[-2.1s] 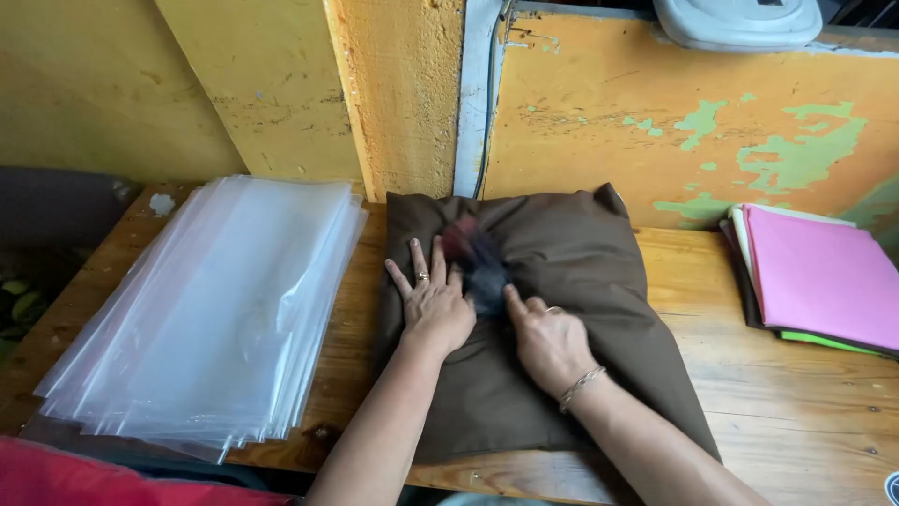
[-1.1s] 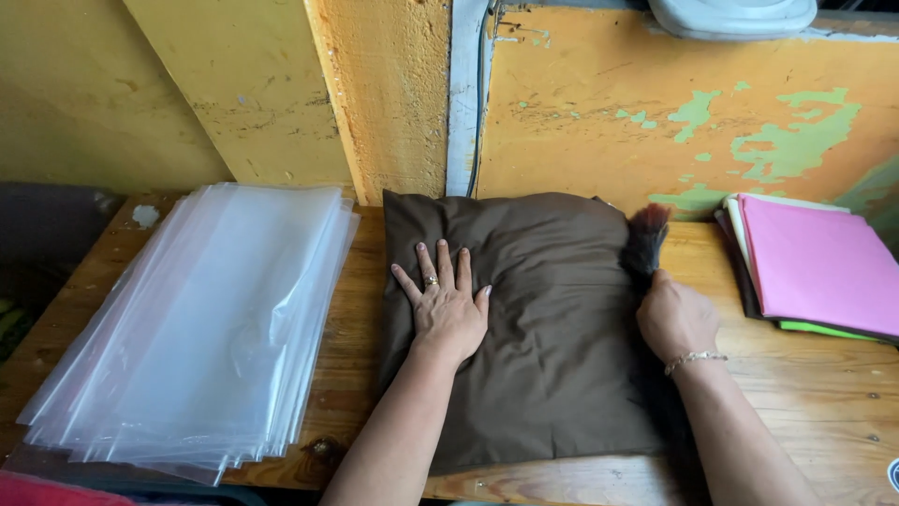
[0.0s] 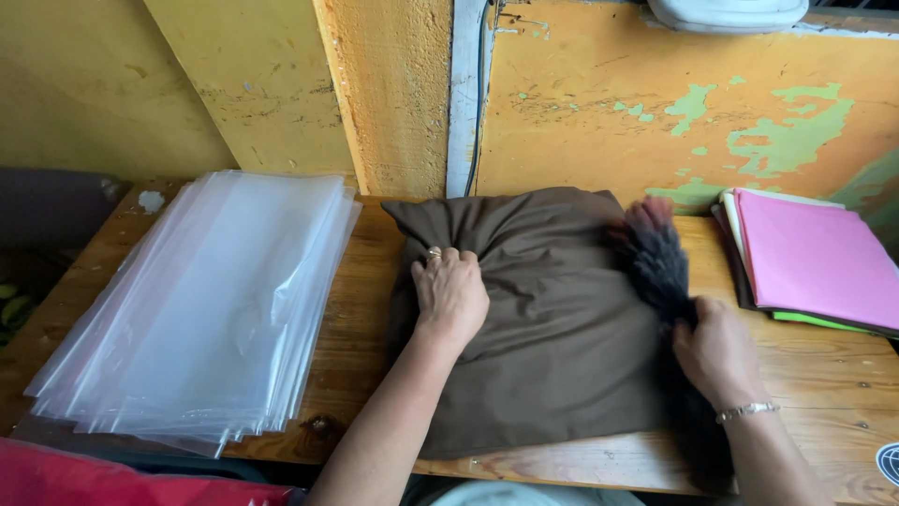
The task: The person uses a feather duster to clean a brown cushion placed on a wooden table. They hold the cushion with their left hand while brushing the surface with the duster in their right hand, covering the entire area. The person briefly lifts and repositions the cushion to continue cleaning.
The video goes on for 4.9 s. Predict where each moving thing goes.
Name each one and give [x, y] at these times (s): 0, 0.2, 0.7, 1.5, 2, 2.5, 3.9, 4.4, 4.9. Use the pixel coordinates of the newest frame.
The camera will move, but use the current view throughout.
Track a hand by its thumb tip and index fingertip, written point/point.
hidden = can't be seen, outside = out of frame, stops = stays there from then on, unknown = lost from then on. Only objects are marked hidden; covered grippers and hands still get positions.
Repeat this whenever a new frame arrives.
brown cushion: [534, 318] [588, 335] [608, 349] [605, 348] [607, 351] [599, 352] [563, 310] stops
black and red feather duster: [678, 320] [713, 247] [561, 313] [564, 339] [605, 323] [689, 295] [509, 359] [581, 309] [684, 286]
left hand: [462, 276]/[468, 272] [540, 305]/[532, 307] [506, 279]/[502, 251] [509, 329]/[492, 265] [543, 306]/[508, 253] [545, 299]/[502, 246] [515, 351]/[507, 299] [549, 352]/[530, 293] [550, 354]/[533, 297]
right hand: [684, 324]/[694, 327] [730, 262]/[723, 225] [578, 323]/[569, 297] [588, 378]/[566, 342] [623, 348]/[622, 339] [698, 291]/[703, 293] [541, 394]/[506, 348] [600, 324]/[591, 299] [686, 284]/[689, 278]

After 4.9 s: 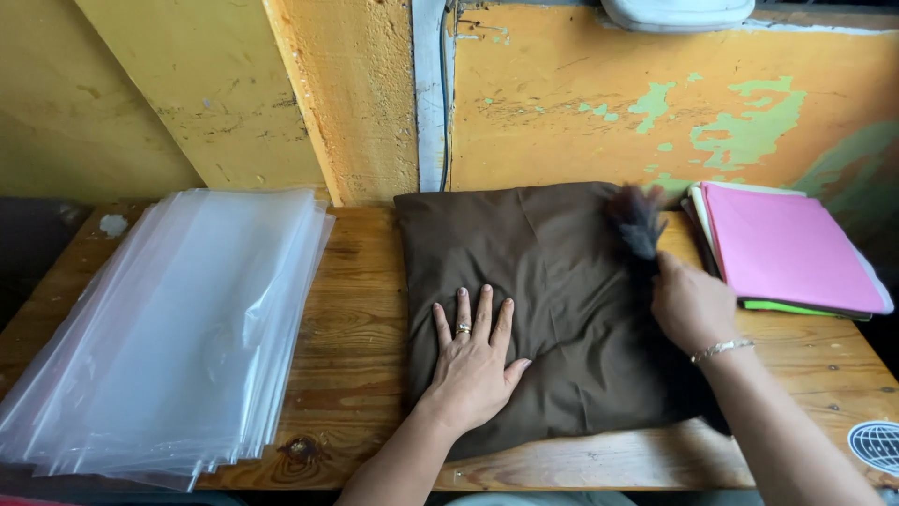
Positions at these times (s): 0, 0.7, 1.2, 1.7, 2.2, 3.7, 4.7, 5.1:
brown cushion: [541, 309] [531, 317] [516, 344] [591, 369] [569, 357] [581, 320] [554, 325] [552, 328]
black and red feather duster: [657, 284] [666, 330] [664, 350] [607, 329] [667, 312] [529, 281] [675, 305] [659, 323]
left hand: [528, 359]/[509, 302] [554, 340]/[492, 293] [517, 316]/[472, 271] [567, 352]/[537, 276] [559, 362]/[518, 293] [534, 323]/[496, 264] [528, 329]/[487, 270] [500, 307]/[489, 307]
right hand: [659, 283]/[662, 276] [644, 317]/[677, 316] [669, 369]/[657, 343] [617, 334]/[611, 293] [672, 300]/[665, 287] [543, 320]/[535, 265] [687, 304]/[686, 302] [630, 326]/[660, 313]

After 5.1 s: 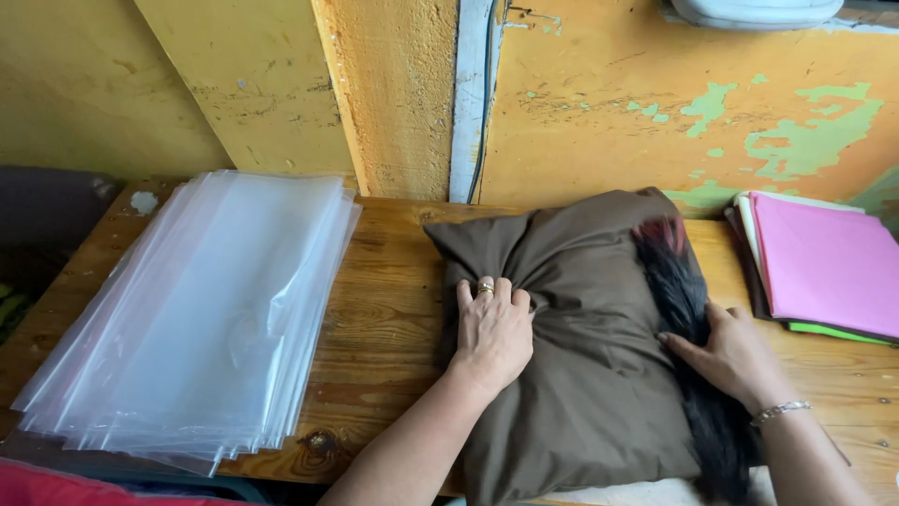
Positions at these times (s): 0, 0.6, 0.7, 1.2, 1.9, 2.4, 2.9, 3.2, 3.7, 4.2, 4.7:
brown cushion: [583, 337] [557, 353] [544, 356] [543, 349] [539, 347] [549, 346] [551, 344] [546, 347] [540, 346] [564, 359] [527, 346]
black and red feather duster: [695, 337] [591, 245] [592, 263] [679, 328] [688, 323] [571, 304] [551, 358] [721, 357] [699, 370] [660, 227] [659, 324]
left hand: [529, 313]/[517, 311] [604, 376]/[587, 379] [581, 337]/[560, 337] [549, 343]/[527, 291] [556, 360]/[527, 305] [535, 283]/[490, 250] [496, 316]/[494, 255] [522, 290]/[494, 256] [529, 287]/[514, 290] [596, 328]/[565, 308] [554, 321]/[534, 281]
right hand: [664, 338]/[697, 326] [604, 268]/[600, 209] [593, 277]/[599, 228] [695, 331]/[687, 325] [701, 321]/[703, 321] [590, 299]/[577, 279] [572, 389]/[557, 343] [722, 348]/[732, 353] [704, 385]/[718, 393] [682, 242]/[678, 223] [673, 328]/[668, 311]

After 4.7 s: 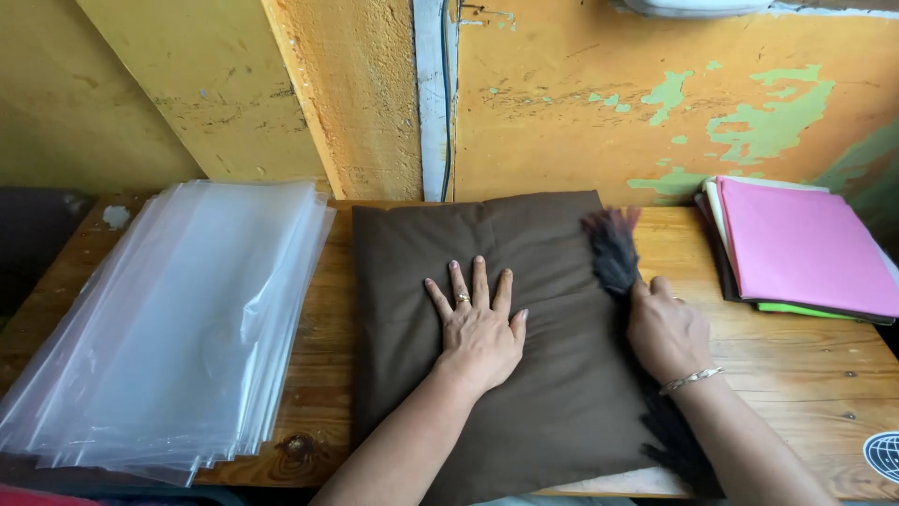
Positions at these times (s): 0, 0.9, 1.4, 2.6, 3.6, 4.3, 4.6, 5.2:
brown cushion: [499, 340] [504, 338] [523, 355] [525, 340] [522, 341] [526, 345] [520, 348] [527, 350]
black and red feather duster: [632, 312] [682, 322] [705, 352] [542, 334] [696, 328] [568, 356] [637, 320] [710, 330]
left hand: [523, 314]/[504, 276] [527, 319]/[509, 277] [544, 334]/[524, 290] [524, 348]/[500, 326] [542, 333]/[521, 286] [548, 316]/[501, 257] [555, 328]/[513, 269] [551, 326]/[509, 280]
right hand: [645, 315]/[640, 299] [673, 284]/[673, 288] [674, 339]/[687, 324] [574, 359]/[550, 314] [689, 290]/[715, 304] [625, 446]/[607, 383] [699, 398]/[682, 355] [756, 393]/[745, 370]

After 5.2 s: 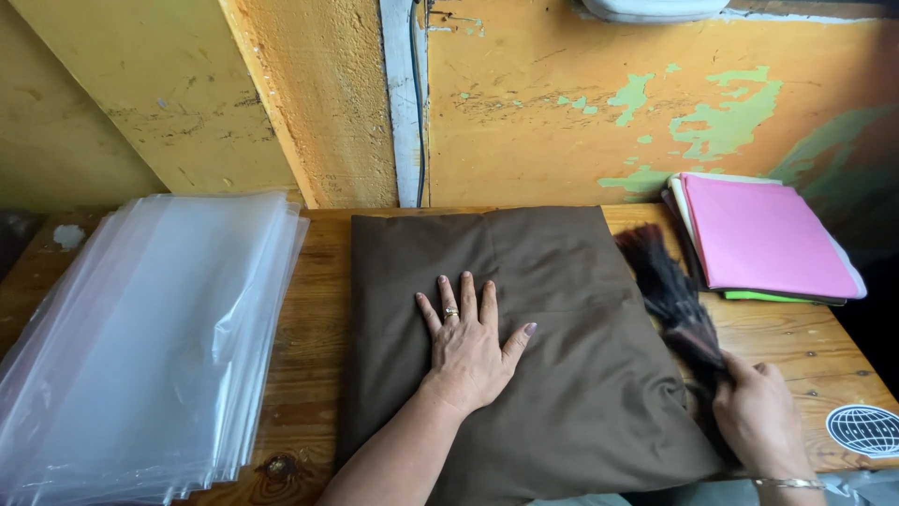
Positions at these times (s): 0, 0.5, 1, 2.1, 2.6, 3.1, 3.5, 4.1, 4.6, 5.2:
brown cushion: [508, 351] [502, 350] [569, 376] [531, 359] [540, 360] [561, 352] [523, 357] [538, 350] [519, 381] [517, 373]
black and red feather duster: [681, 320] [616, 309] [597, 152] [548, 295] [683, 283] [636, 231] [514, 189] [628, 264] [603, 290] [623, 264]
left hand: [530, 326]/[487, 283] [494, 323]/[470, 321] [618, 390]/[605, 396] [508, 314]/[477, 270] [505, 304]/[468, 262] [479, 310]/[477, 308] [516, 328]/[480, 309] [503, 304]/[466, 260] [430, 328]/[432, 304] [474, 292]/[454, 257]
right hand: [726, 379]/[715, 357] [674, 390]/[664, 356] [642, 232]/[635, 196] [620, 358]/[602, 316] [694, 334]/[696, 332] [700, 295]/[689, 249] [575, 261]/[569, 212] [676, 315]/[658, 283] [651, 348]/[646, 307] [680, 312]/[660, 281]

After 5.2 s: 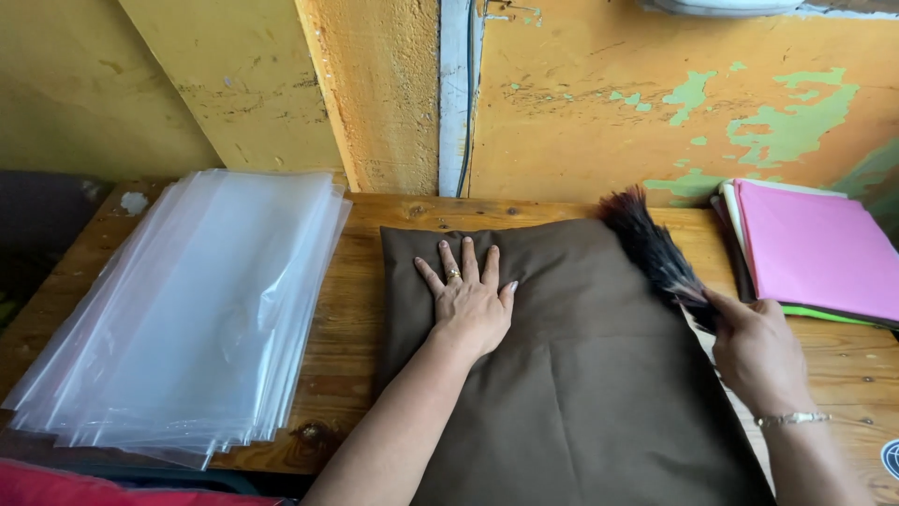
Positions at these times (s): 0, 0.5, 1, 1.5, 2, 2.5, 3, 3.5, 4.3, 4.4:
brown cushion: [548, 368] [550, 366] [561, 371] [577, 368] stops
black and red feather duster: [667, 270] [677, 276] [631, 239] [517, 221] [674, 285] [573, 283] [548, 332] [566, 348] [643, 314] [698, 286]
left hand: [511, 283]/[493, 248] [513, 285]/[495, 249] [481, 280]/[484, 281] [513, 319]/[480, 308] [546, 306]/[517, 256] [530, 303]/[490, 262] [514, 317]/[492, 261] [516, 318]/[513, 260] [497, 275]/[465, 253] [497, 275]/[460, 253]
right hand: [726, 323]/[706, 290] [723, 331]/[708, 307] [689, 313]/[689, 285] [581, 296]/[578, 241] [747, 354]/[723, 313] [652, 349]/[618, 301] [628, 420]/[599, 356] [654, 439]/[627, 378] [720, 393]/[696, 344] [754, 356]/[745, 323]

